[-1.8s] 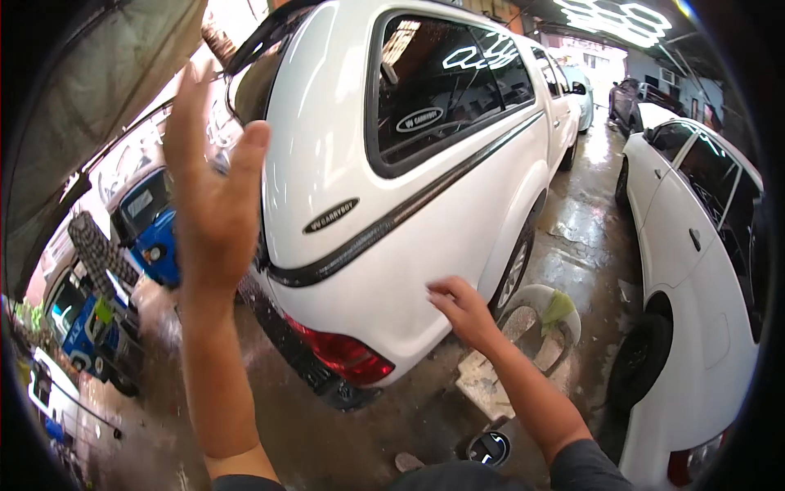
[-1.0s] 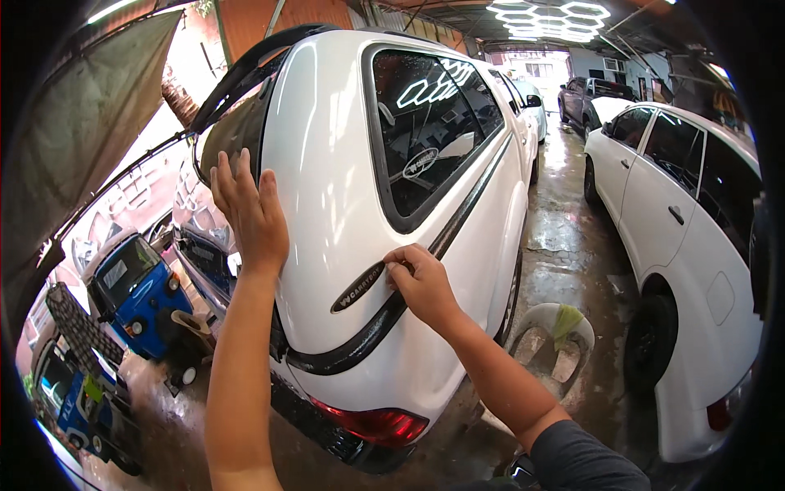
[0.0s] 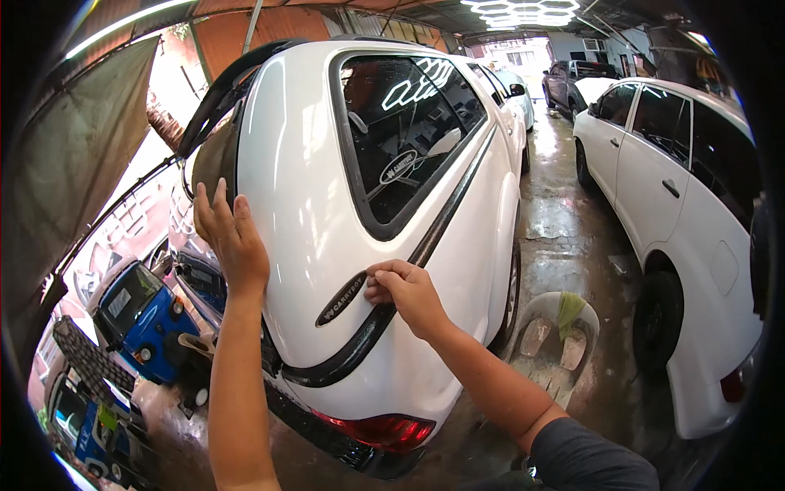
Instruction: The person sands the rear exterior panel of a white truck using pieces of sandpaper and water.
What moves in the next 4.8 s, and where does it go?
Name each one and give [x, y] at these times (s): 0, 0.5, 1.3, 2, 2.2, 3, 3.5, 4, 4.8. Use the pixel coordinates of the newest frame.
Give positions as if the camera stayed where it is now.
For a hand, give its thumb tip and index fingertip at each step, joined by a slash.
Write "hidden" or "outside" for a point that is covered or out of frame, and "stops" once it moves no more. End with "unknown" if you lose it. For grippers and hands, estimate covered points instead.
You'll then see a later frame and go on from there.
left hand: [241, 202]/[223, 182] [241, 203]/[224, 183] [238, 203]/[225, 185] [227, 216]/[216, 196] [226, 218]/[208, 196] [227, 220]/[209, 197] [237, 210]/[226, 194] stops
right hand: [380, 272]/[368, 273] [378, 273]/[369, 274] [378, 285]/[368, 273] [366, 305]/[362, 285] [357, 304]/[358, 279] [363, 297]/[357, 275] [374, 285]/[367, 275] [374, 286]/[369, 275] [367, 275]/[370, 273]

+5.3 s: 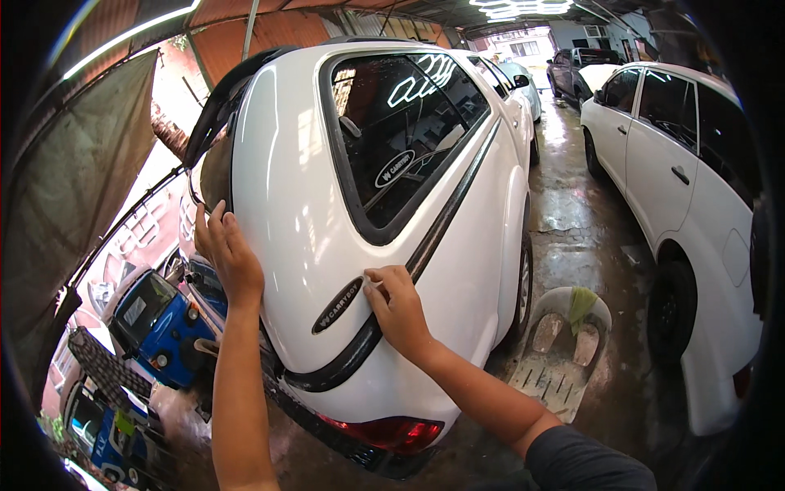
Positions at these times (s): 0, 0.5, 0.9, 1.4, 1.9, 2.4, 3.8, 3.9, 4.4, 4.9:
left hand: [230, 220]/[223, 206] [226, 222]/[222, 208] [232, 221]/[226, 205] [336, 301]/[336, 288] [334, 319]/[344, 299] [354, 323]/[355, 294] [357, 325]/[347, 289] [366, 330]/[358, 294] [368, 308]/[360, 274] [364, 307]/[357, 271]
right hand: [367, 289]/[368, 278] [364, 281]/[366, 278] [363, 281]/[367, 280] [364, 310]/[358, 289] [373, 316]/[365, 297] [381, 275]/[383, 275] [512, 450]/[519, 440] [532, 457]/[541, 450] outside outside

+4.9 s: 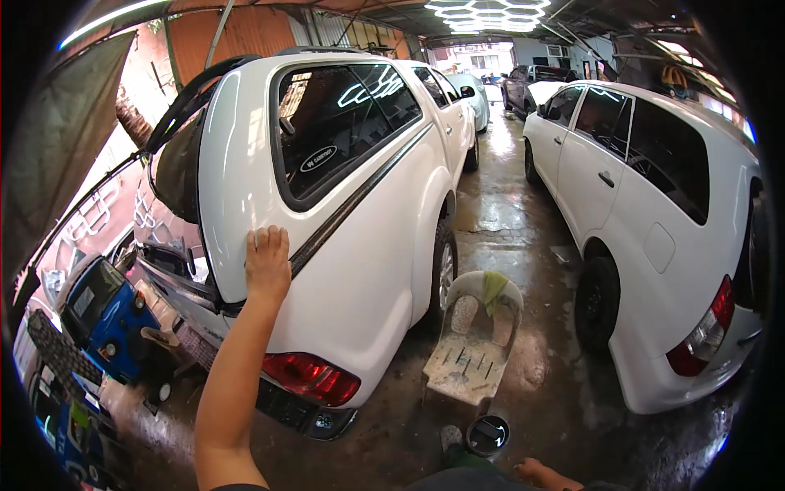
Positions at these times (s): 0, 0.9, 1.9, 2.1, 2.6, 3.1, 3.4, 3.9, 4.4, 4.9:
left hand: [284, 261]/[280, 232] [287, 265]/[271, 232] outside outside outside outside outside outside outside outside
right hand: [511, 469]/[518, 470] [517, 460]/[516, 457] [514, 446]/[519, 440] [500, 425]/[501, 418] [423, 440]/[423, 439] [475, 420]/[472, 418] [478, 418]/[475, 416] [403, 447]/[404, 444] [332, 482]/[335, 477] [323, 486]/[326, 481]

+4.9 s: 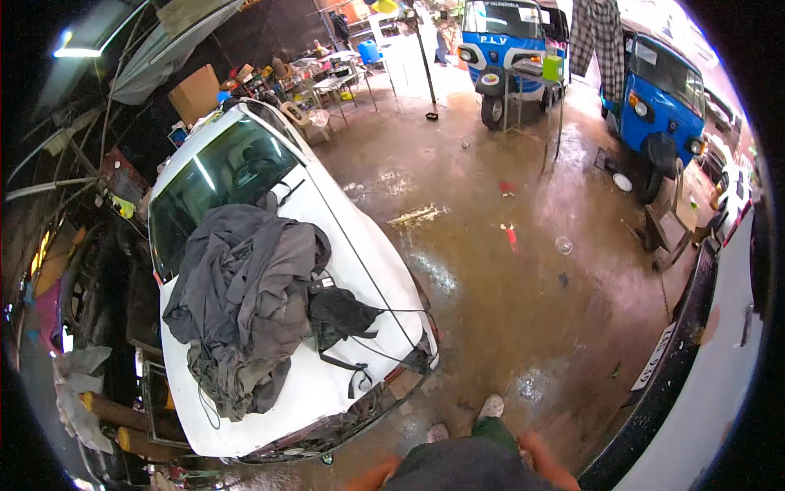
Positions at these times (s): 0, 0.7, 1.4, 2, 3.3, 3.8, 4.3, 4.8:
left hand: [410, 457]/[409, 454] [442, 434]/[437, 435] [440, 463]/[441, 470] outside outside outside outside outside
right hand: [518, 439]/[521, 440] [545, 410]/[547, 407] [531, 379]/[532, 377] [486, 410]/[490, 407] [300, 464]/[305, 458] [254, 476]/[257, 473] [232, 485]/[240, 483] [204, 454]/[211, 455]

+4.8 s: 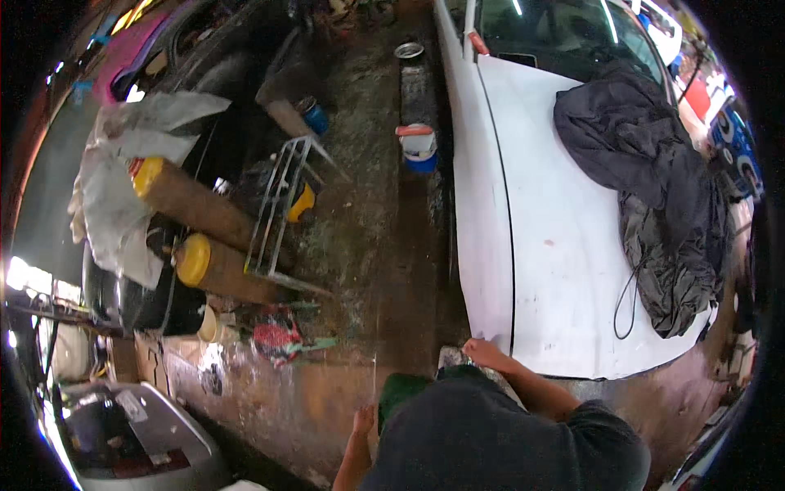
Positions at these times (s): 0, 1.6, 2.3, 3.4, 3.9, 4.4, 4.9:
grey sandpaper sheet: [418, 142] [417, 147] [431, 204] [403, 426] [384, 428] [372, 428] [375, 435]
dark grey sandpaper sheet: hidden hidden hidden [411, 443] [412, 445] [398, 433] [372, 417]
left hand: [378, 412]/[376, 411] [411, 163]/[411, 167] [416, 235]/[424, 236] [400, 403]/[421, 416] [383, 396]/[418, 414] [369, 413]/[417, 426] [366, 390]/[401, 411]
right hand: [464, 352]/[468, 352] [423, 293]/[425, 304] [453, 239]/[455, 236] [402, 434]/[419, 446] [401, 434]/[418, 445] [386, 425]/[404, 437] [364, 423]/[378, 437]

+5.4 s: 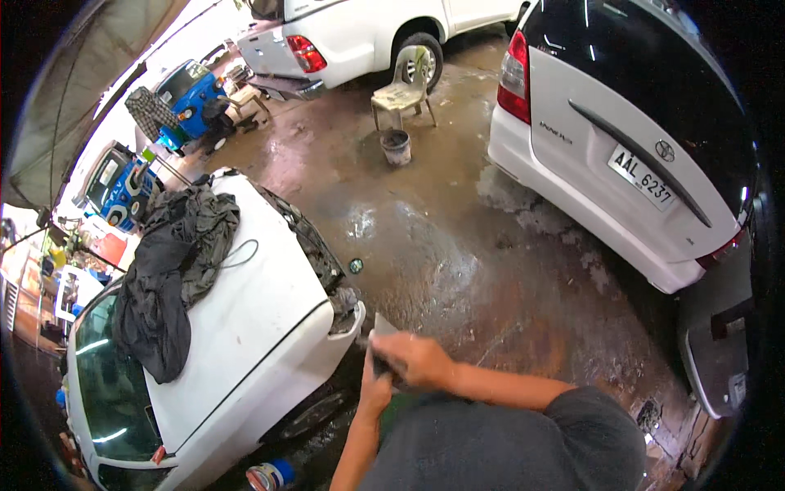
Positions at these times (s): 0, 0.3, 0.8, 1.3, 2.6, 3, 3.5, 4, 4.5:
grey sandpaper sheet: [383, 331] [386, 324] [383, 339] [392, 331] [387, 330] [407, 312] [451, 329] [452, 254] [417, 161]
dark grey sandpaper sheet: [381, 357] [378, 355] [405, 338] [385, 324] [421, 328] [442, 339] [469, 319] hidden hidden
left hand: [397, 372]/[380, 334] [398, 362]/[380, 326] [379, 337]/[365, 325] [407, 350]/[394, 322] [391, 332]/[387, 323] [397, 339]/[401, 325] [437, 342]/[428, 347] [395, 240]/[406, 244] [364, 201]/[384, 210]
right hand: [392, 349]/[383, 332] [392, 350]/[381, 334] [406, 332]/[396, 314] [399, 346]/[385, 324] [416, 314]/[422, 293] [436, 303]/[429, 305] [467, 304]/[462, 305] [462, 238]/[467, 245] [424, 152]/[426, 159]

